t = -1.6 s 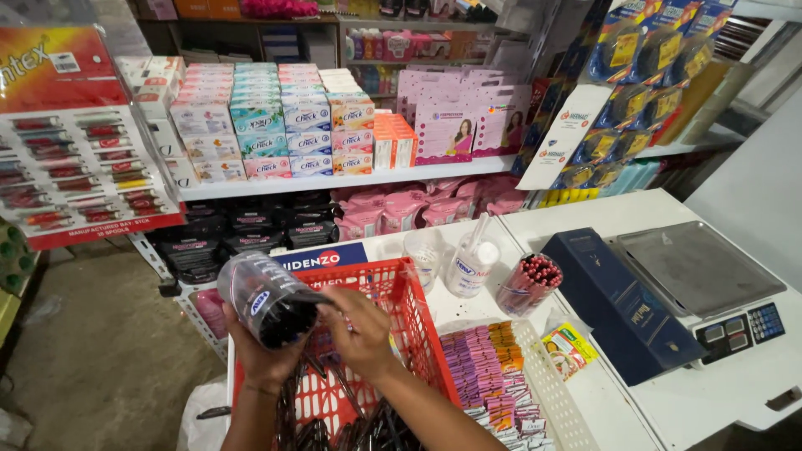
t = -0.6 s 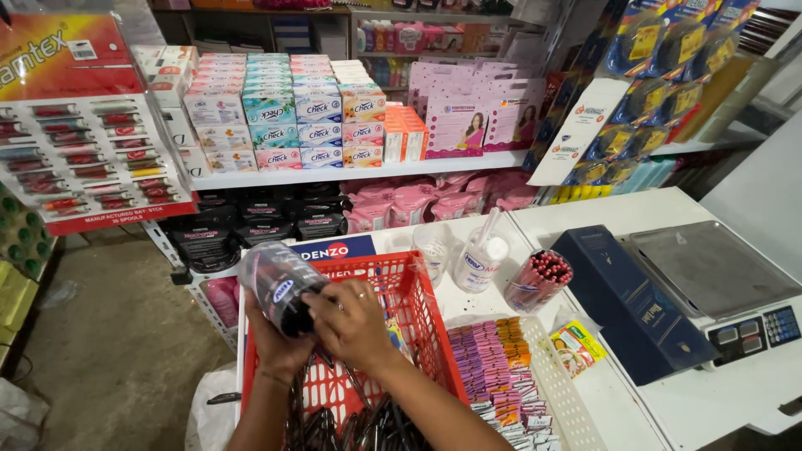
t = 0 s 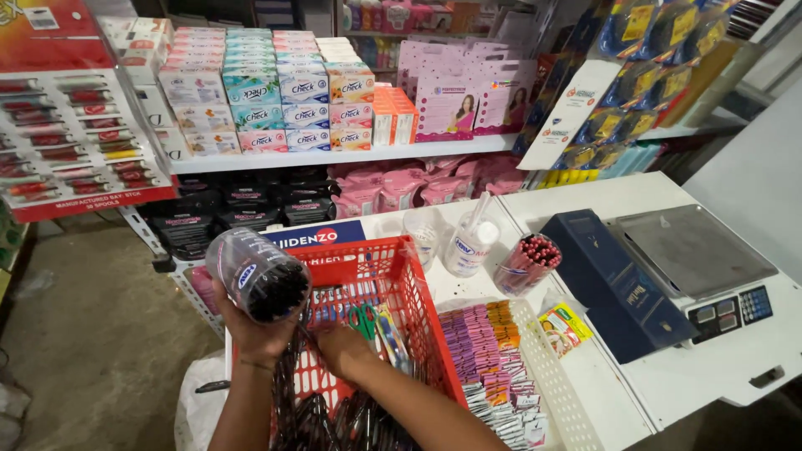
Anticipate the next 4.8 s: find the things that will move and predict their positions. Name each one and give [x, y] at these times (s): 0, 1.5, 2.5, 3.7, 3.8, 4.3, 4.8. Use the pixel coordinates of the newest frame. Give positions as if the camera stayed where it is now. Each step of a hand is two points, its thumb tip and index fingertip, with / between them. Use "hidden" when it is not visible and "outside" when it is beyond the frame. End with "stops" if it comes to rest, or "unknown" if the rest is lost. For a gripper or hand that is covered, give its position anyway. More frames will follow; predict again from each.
clear plastic jar of black pens: [258, 274] [263, 267] [254, 267] [249, 267] [247, 269] [251, 268] [244, 264]
black ballpoint pen: [308, 338] [329, 286] [303, 280] hidden hidden hidden hidden
black ballpoint pen: hidden hidden hidden hidden hidden [285, 370] [300, 281]
left hand: [210, 282]/[261, 253] [220, 275]/[264, 249] [215, 278]/[266, 246] [200, 279]/[268, 252] stops
right hand: [324, 359]/[316, 343] [327, 286]/[325, 281] [348, 278]/[349, 268] [311, 301]/[303, 296] [305, 325]/[297, 322] [293, 387]/[283, 370] [303, 304]/[298, 303]

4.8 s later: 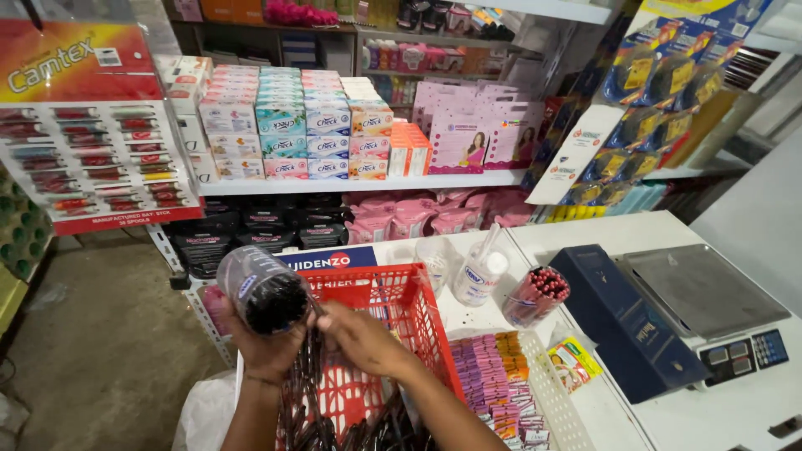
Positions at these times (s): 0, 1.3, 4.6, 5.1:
clear plastic jar of black pens: [262, 289] [295, 299] hidden [300, 316]
left hand: [220, 302]/[277, 273] [265, 302]/[307, 290] unknown
right hand: [317, 330]/[312, 329] [336, 308]/[331, 296] unknown

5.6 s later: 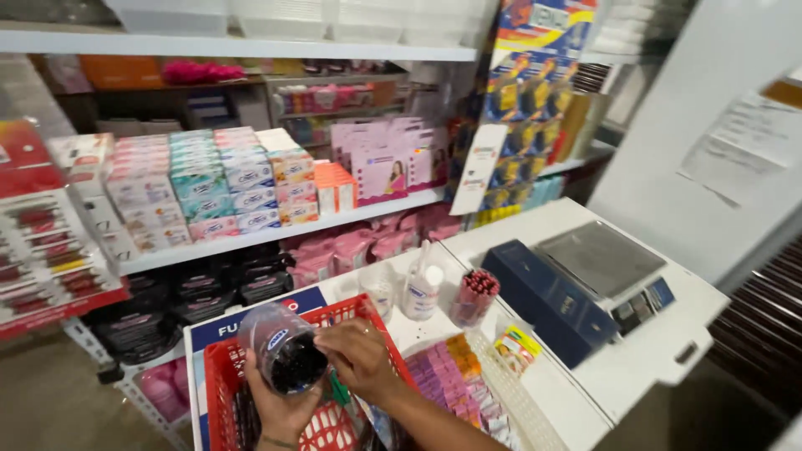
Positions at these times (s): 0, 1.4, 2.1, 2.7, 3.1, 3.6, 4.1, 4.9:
clear plastic jar of black pens: [283, 346] [278, 358] [276, 364] [303, 360] [311, 356] [313, 359] [293, 364] [287, 358]
left hand: [248, 352]/[291, 334] [246, 358]/[278, 340] [233, 367]/[283, 345] [266, 365]/[311, 361] [291, 372]/[266, 355] [320, 384]/[285, 347] [307, 388]/[264, 358] [307, 380]/[257, 354]
right hand: [321, 347]/[319, 340] [333, 354]/[312, 350] [302, 384]/[299, 360] [301, 399]/[309, 327] [312, 378]/[322, 320] [313, 388]/[328, 317] outside [324, 410]/[322, 399]

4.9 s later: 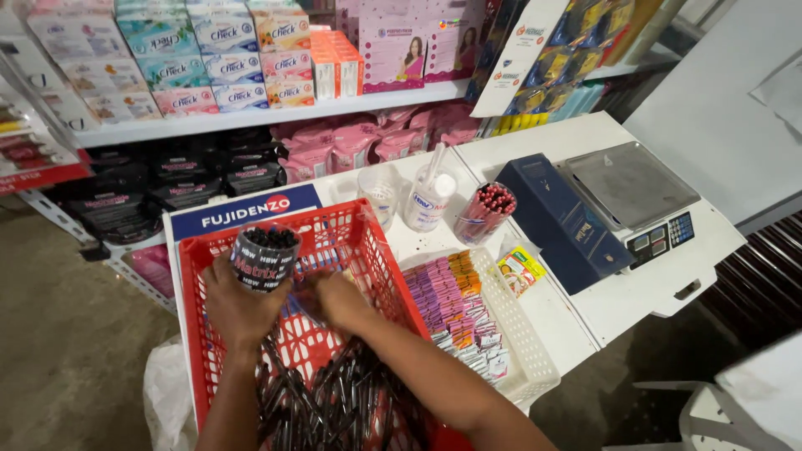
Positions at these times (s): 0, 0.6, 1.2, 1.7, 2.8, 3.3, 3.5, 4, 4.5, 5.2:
clear plastic jar of black pens: [264, 258] [276, 264] [298, 275] [274, 266] [287, 266] [302, 275] [299, 279] [284, 266] [290, 273] [290, 275]
blue ballpoint pen: [301, 298] [340, 235] [315, 246] [309, 258] [313, 239] [324, 228] [310, 233] [313, 232] hidden hidden
left hand: [288, 280]/[230, 253] [292, 290]/[244, 251] [298, 307]/[267, 258] [290, 292]/[243, 256] [290, 293]/[258, 247] [309, 305]/[281, 255] [314, 305]/[287, 256] [305, 300]/[265, 254] [267, 299]/[266, 291] [297, 280]/[280, 257]
right hand: [309, 308]/[306, 297] [335, 255]/[348, 211] [319, 245]/[328, 227] [320, 263]/[312, 259] [332, 253]/[314, 228] [330, 260]/[308, 235] [319, 259]/[297, 245] [324, 252]/[320, 251] [310, 356]/[305, 345] [310, 263]/[309, 254]

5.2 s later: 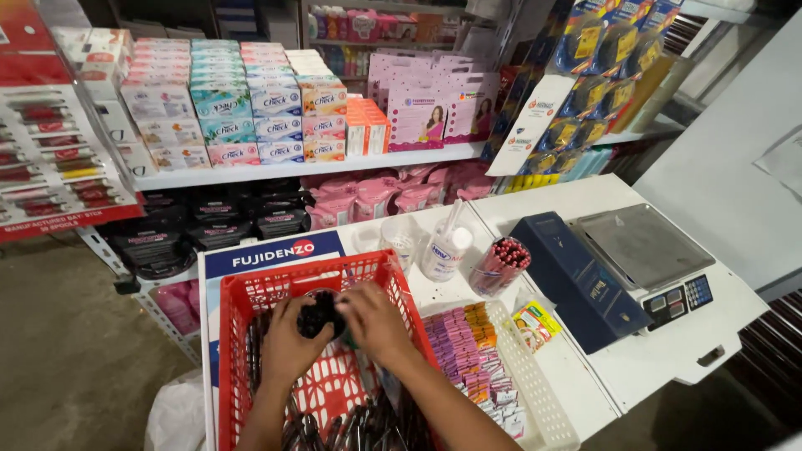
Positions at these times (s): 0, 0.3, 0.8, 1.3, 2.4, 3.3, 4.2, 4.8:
black ballpoint pen: hidden hidden [313, 379] [307, 341] [329, 306] [352, 294] hidden hidden
black ballpoint pen: hidden hidden hidden hidden [296, 327] [299, 348] hidden hidden
left hand: [326, 324]/[312, 301] [311, 322]/[305, 301] [286, 348]/[276, 342] [276, 335]/[270, 325] [309, 307]/[305, 307] [290, 312]/[285, 310] [312, 318]/[306, 306] [300, 323]/[301, 301]
right hand: [341, 308]/[340, 300] [335, 321]/[329, 307] [321, 387]/[316, 381] [317, 345]/[311, 338] [336, 312]/[332, 297] [355, 296]/[366, 278] [336, 295]/[343, 280] [307, 306]/[305, 288]

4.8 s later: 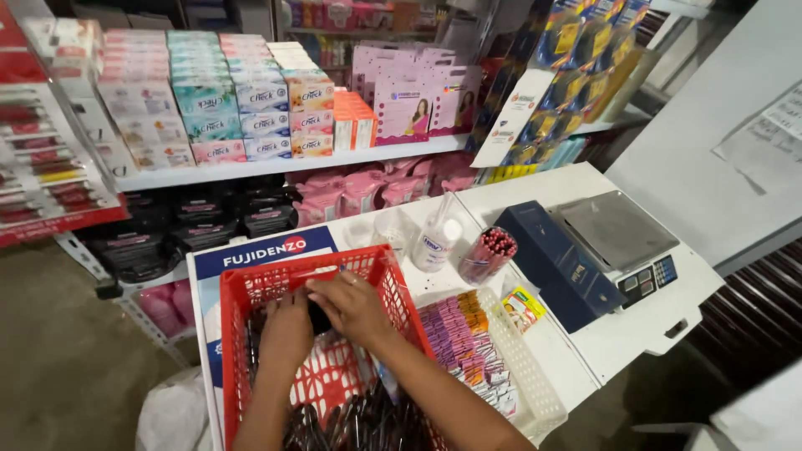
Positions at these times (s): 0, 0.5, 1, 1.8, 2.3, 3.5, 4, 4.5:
left hand: [304, 317]/[302, 296] [305, 319]/[302, 296] [301, 315]/[302, 305] [323, 341]/[309, 307] [320, 337]/[312, 309] [318, 303]/[322, 279] [308, 322]/[316, 307] [301, 319]/[308, 308]
right hand: [315, 300]/[312, 283] [326, 309]/[317, 303] [340, 309]/[326, 300] [328, 326]/[326, 312] [329, 318]/[329, 313] [332, 315]/[335, 271] [336, 298]/[341, 271] [330, 321]/[333, 318]

